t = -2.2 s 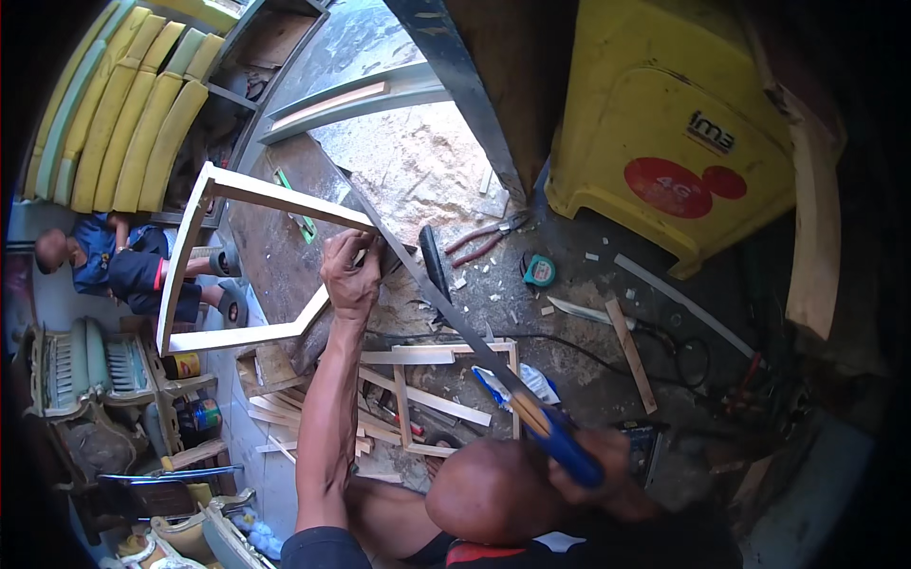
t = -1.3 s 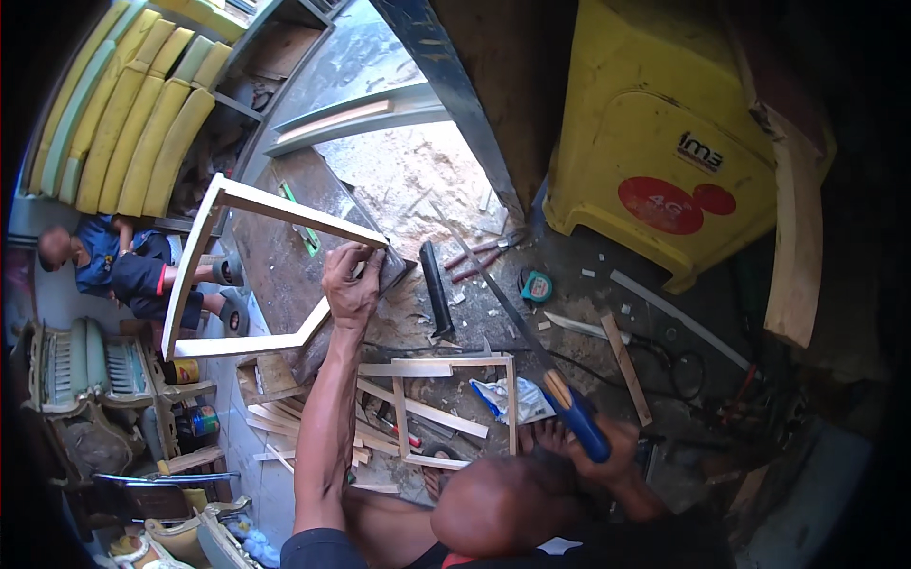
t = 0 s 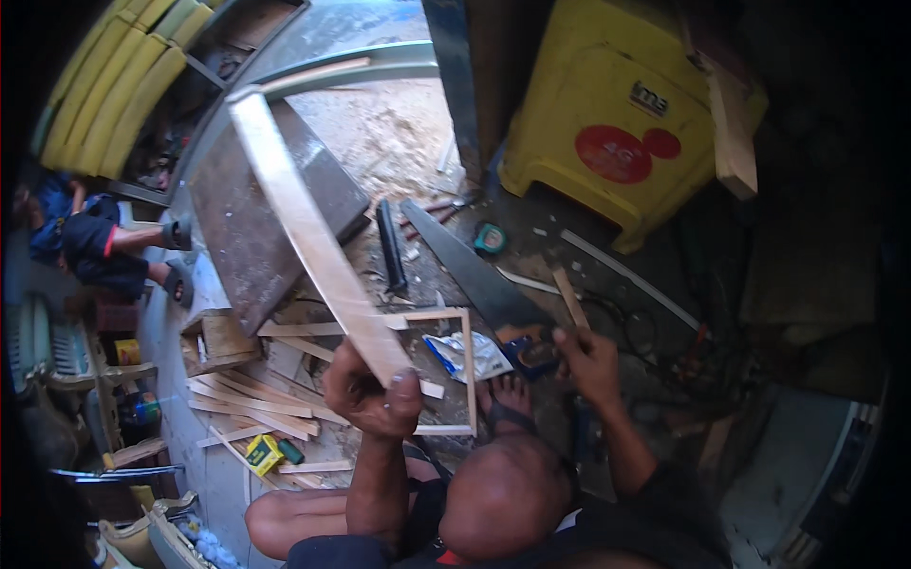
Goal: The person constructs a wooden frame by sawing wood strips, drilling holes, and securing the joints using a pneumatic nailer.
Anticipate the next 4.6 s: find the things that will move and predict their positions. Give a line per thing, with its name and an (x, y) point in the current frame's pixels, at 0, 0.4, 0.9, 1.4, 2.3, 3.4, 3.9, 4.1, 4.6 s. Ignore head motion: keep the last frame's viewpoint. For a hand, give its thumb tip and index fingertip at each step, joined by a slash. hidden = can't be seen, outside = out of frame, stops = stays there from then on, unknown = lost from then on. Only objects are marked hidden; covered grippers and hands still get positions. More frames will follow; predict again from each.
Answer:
large five-sided wooden frame: (313, 242) (448, 226) (432, 212) (431, 207) (428, 208) (427, 207) (431, 204) (422, 210) (404, 210)
hand saw with blue handle: (487, 292) (453, 267) stops
blue pneumatic nail gun: (584, 427) (591, 415) (638, 377) (552, 301) (541, 288) (530, 287) (572, 288) (626, 343) hidden
left hand: (407, 380)/(383, 352) (557, 373)/(524, 348) (515, 302)/(499, 287) (506, 294)/(477, 259) (498, 299)/(484, 260) (497, 299)/(485, 261) (500, 300)/(490, 262) (498, 303)/(482, 262) (426, 212)/(424, 209)
right hand: (557, 337)/(557, 350) (570, 457)/(597, 438) (625, 399)/(635, 393) (556, 337)/(549, 325) (543, 322)/(544, 314) (531, 318)/(524, 306) (565, 326)/(565, 315) (607, 371)/(615, 356) (456, 518)/(444, 501)

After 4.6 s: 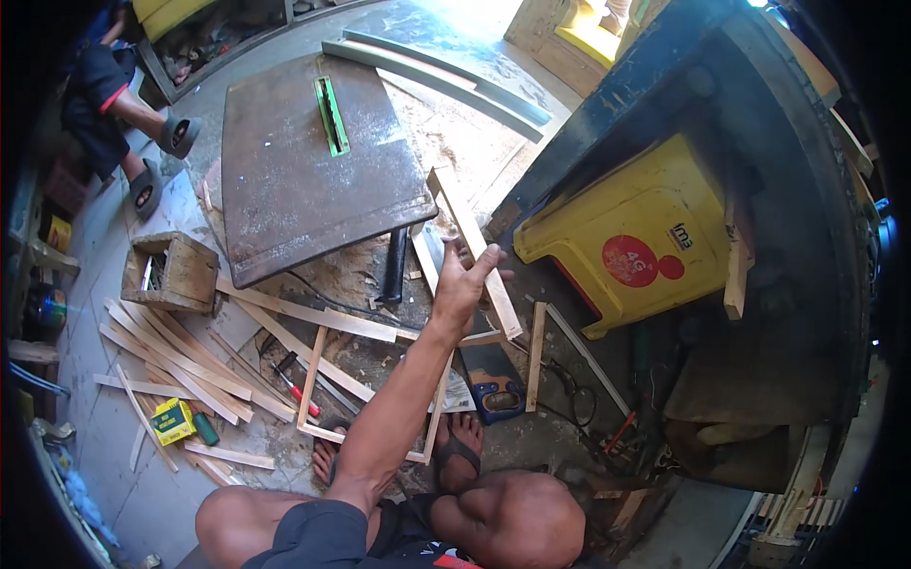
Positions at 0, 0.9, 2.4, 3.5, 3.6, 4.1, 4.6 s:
large five-sided wooden frame: (467, 235) (373, 265) (366, 119) (395, 132) (396, 133) (397, 136) (389, 132)
hand saw with blue handle: (484, 358) hidden (477, 323) (458, 315) (470, 327) (488, 321) (488, 327)
left hand: (494, 247)/(479, 242) outside/(399, 56) (394, 223)/(390, 201) (400, 224)/(398, 202) (403, 223)/(397, 201) (405, 229)/(407, 207) (406, 228)/(408, 203)
right hand: (476, 534)/(459, 518) (462, 247)/(456, 250) (491, 309)/(491, 302) (437, 265)/(434, 258) (445, 248)/(446, 241) (432, 201)/(430, 194) (423, 200)/(420, 199)

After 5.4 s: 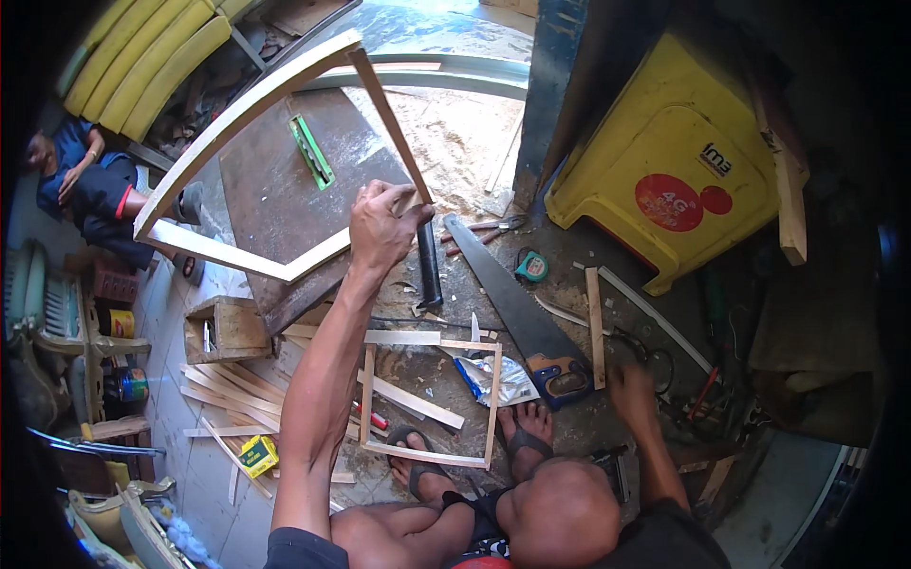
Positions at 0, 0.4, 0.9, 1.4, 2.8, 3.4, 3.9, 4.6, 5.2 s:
large five-sided wooden frame: (391, 121) (376, 125) (358, 124) (350, 126) (360, 123) (360, 125) (379, 125) (367, 118) (366, 119)
hand saw with blue handle: (518, 310) (532, 309) (595, 305) (574, 318) (530, 261) (508, 246) (524, 241) (537, 250) (537, 266)
left hand: (426, 211)/(412, 190) (423, 203)/(409, 185) (411, 201)/(395, 184) (407, 203)/(396, 181) (412, 199)/(405, 181) (406, 198)/(401, 183) (419, 199)/(410, 181) (416, 197)/(410, 180) (412, 193)/(404, 181)
right hand: (614, 378)/(616, 374) (561, 399)/(555, 383) (576, 411)/(588, 393) (562, 416)/(572, 402) (571, 394)/(577, 384) (557, 380)/(563, 365) (580, 393)/(583, 379) (558, 369)/(564, 353) (563, 391)/(572, 381)

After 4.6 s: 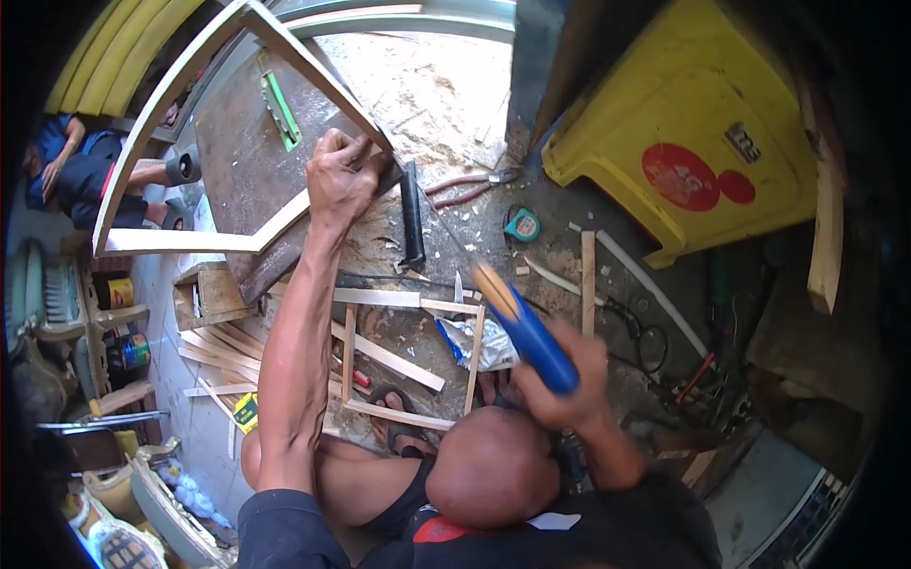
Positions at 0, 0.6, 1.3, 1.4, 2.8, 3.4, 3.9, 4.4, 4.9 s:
large five-sided wooden frame: (320, 75) (321, 76) (291, 78) (290, 77) (290, 177) (390, 238) (370, 253) stops
hand saw with blue handle: (467, 256) (461, 283) (464, 216) (447, 195) (390, 305) stops
blue pneumatic nail gun: hidden hidden hidden hidden (577, 435) (650, 391) (623, 362) (617, 359) (613, 351)
left hand: (378, 157)/(372, 137) (374, 152)/(366, 138) (369, 150)/(361, 140) (366, 151)/(357, 140) (467, 261)/(459, 219) (524, 334)/(533, 307) (510, 349)/(519, 324) (508, 351)/(517, 323) (503, 351)/(513, 302)
right hand: (519, 359)/(528, 343) (523, 384)/(534, 375) (520, 385)/(528, 372) (508, 369)/(516, 357) (572, 453)/(588, 437) (624, 417)/(633, 398) (608, 399)/(605, 366) (602, 397)/(598, 365) (596, 391)/(594, 351)

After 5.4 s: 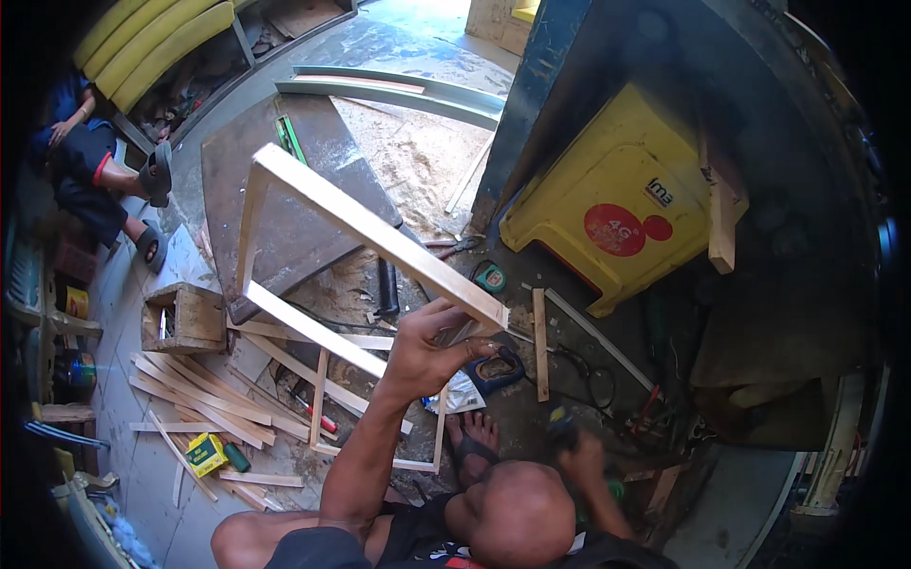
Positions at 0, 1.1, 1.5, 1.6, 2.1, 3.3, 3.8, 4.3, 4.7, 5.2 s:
large five-sided wooden frame: (379, 236) (310, 219) (326, 280) (346, 275) (351, 248) (242, 219) (352, 126) (351, 125) (342, 127) (330, 131)
hand saw with blue handle: (488, 363) (488, 363) (488, 363) (488, 363) (488, 363) (444, 306) (484, 284) (454, 292) (453, 304) (432, 264)
left hand: (491, 350)/(488, 318) (449, 347)/(435, 258) (182, 234)/(214, 200) (224, 246)/(250, 230) (404, 295)/(402, 275) (364, 200)/(368, 188) (371, 197)/(366, 184) (365, 199)/(368, 181) (362, 201)/(365, 185) (364, 204)/(364, 192)
right hand: (562, 451)/(568, 426) (480, 312)/(466, 310) (457, 382)/(447, 320) (463, 355)/(461, 311) (444, 263)/(435, 266) (491, 389)/(486, 371) (503, 374)/(513, 363) (490, 385)/(500, 376) (499, 396)/(511, 387) (484, 364)/(494, 355)

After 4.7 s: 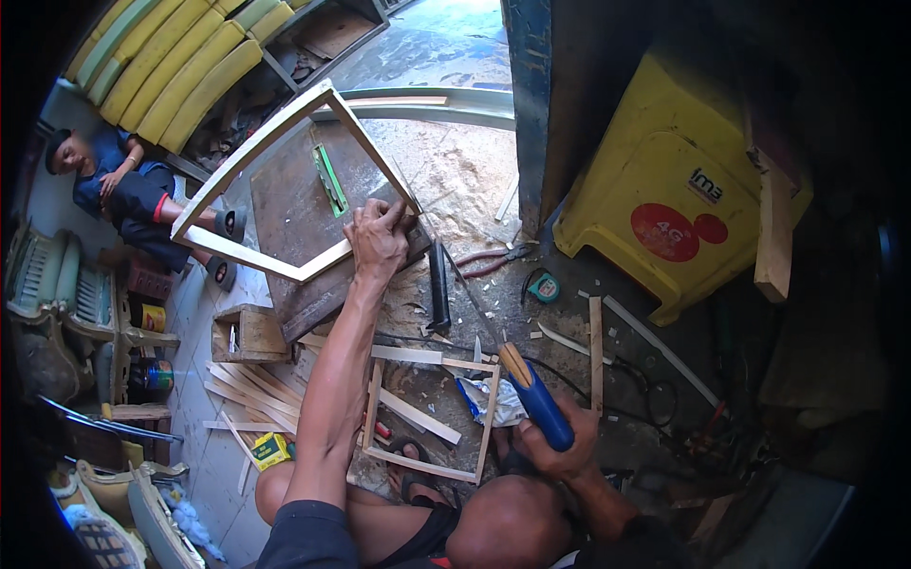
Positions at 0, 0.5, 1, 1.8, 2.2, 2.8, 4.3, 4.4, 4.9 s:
large five-sided wooden frame: (373, 149) (361, 156) (352, 157) (359, 154) (362, 151) (345, 153) (357, 151) (351, 153) (288, 171)
hand saw with blue handle: (488, 324) (483, 260) (484, 275) (495, 296) (475, 285) (469, 275) (471, 234) (482, 258) (510, 295)
left hand: (405, 219)/(406, 203) (406, 223)/(405, 210) (403, 225)/(404, 214) (404, 225)/(404, 212) (409, 220)/(407, 208) (404, 223)/(403, 211) (403, 213)/(400, 201) (400, 211)/(396, 199) (409, 262)/(421, 242)
right hand: (526, 423)/(541, 414) (514, 389)/(527, 379) (522, 404)/(532, 393) (531, 407)/(539, 394) (524, 399)/(526, 379) (516, 394)/(519, 376) (501, 353)/(508, 333) (508, 367)/(519, 350) (596, 488)/(619, 471)

